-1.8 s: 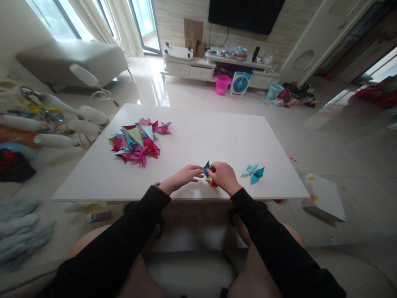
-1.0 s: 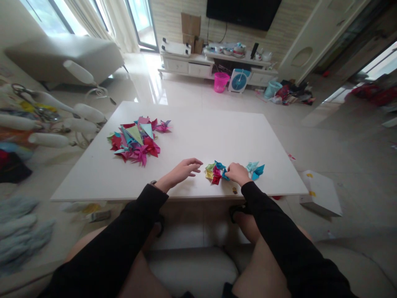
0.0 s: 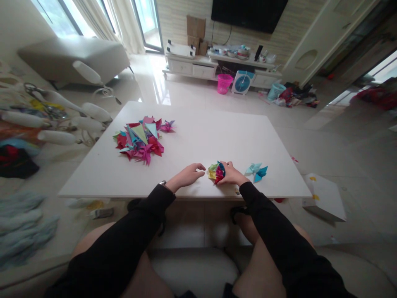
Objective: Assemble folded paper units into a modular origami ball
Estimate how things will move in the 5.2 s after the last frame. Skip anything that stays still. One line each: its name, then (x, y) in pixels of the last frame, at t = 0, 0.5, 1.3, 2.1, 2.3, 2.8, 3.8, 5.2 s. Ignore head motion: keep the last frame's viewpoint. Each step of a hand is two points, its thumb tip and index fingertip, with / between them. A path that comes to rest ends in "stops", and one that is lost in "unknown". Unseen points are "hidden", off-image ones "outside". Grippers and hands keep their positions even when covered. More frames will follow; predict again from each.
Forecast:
dark blue paper crane: (221, 169) (214, 168) (209, 171) stops
red paper crane: (156, 147) (156, 147) (156, 147) (160, 149) (172, 145) (201, 165) (205, 160) (203, 159)
left hand: (205, 173)/(206, 172) (202, 172)/(204, 171) (166, 162)/(161, 157) (167, 160)/(164, 153) (175, 156)/(175, 150) (197, 164)/(202, 164) (201, 167)/(200, 164) (199, 160)/(200, 159)
right hand: (216, 186)/(219, 162) (211, 184)/(212, 162) (208, 170)/(211, 158) (215, 167)/(215, 157) (216, 166)/(215, 159) (214, 161)/(209, 161) (210, 159)/(213, 158) (207, 160)/(209, 159)

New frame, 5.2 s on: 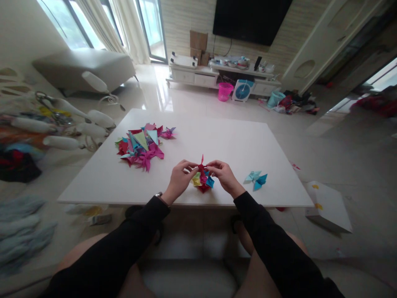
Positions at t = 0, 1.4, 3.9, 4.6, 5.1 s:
red paper crane: (202, 167) (252, 185) stops
magenta paper crane: (145, 161) (145, 161) (145, 164) (186, 169) (195, 171)
left hand: (198, 168)/(199, 167) (191, 166)/(191, 161) (151, 169)/(150, 172) (188, 167)/(187, 168) (196, 171)/(193, 168)
right hand: (206, 168)/(207, 167) (257, 183)/(257, 183) (217, 175)/(216, 176) (212, 175)/(211, 177) (207, 171)/(207, 173)

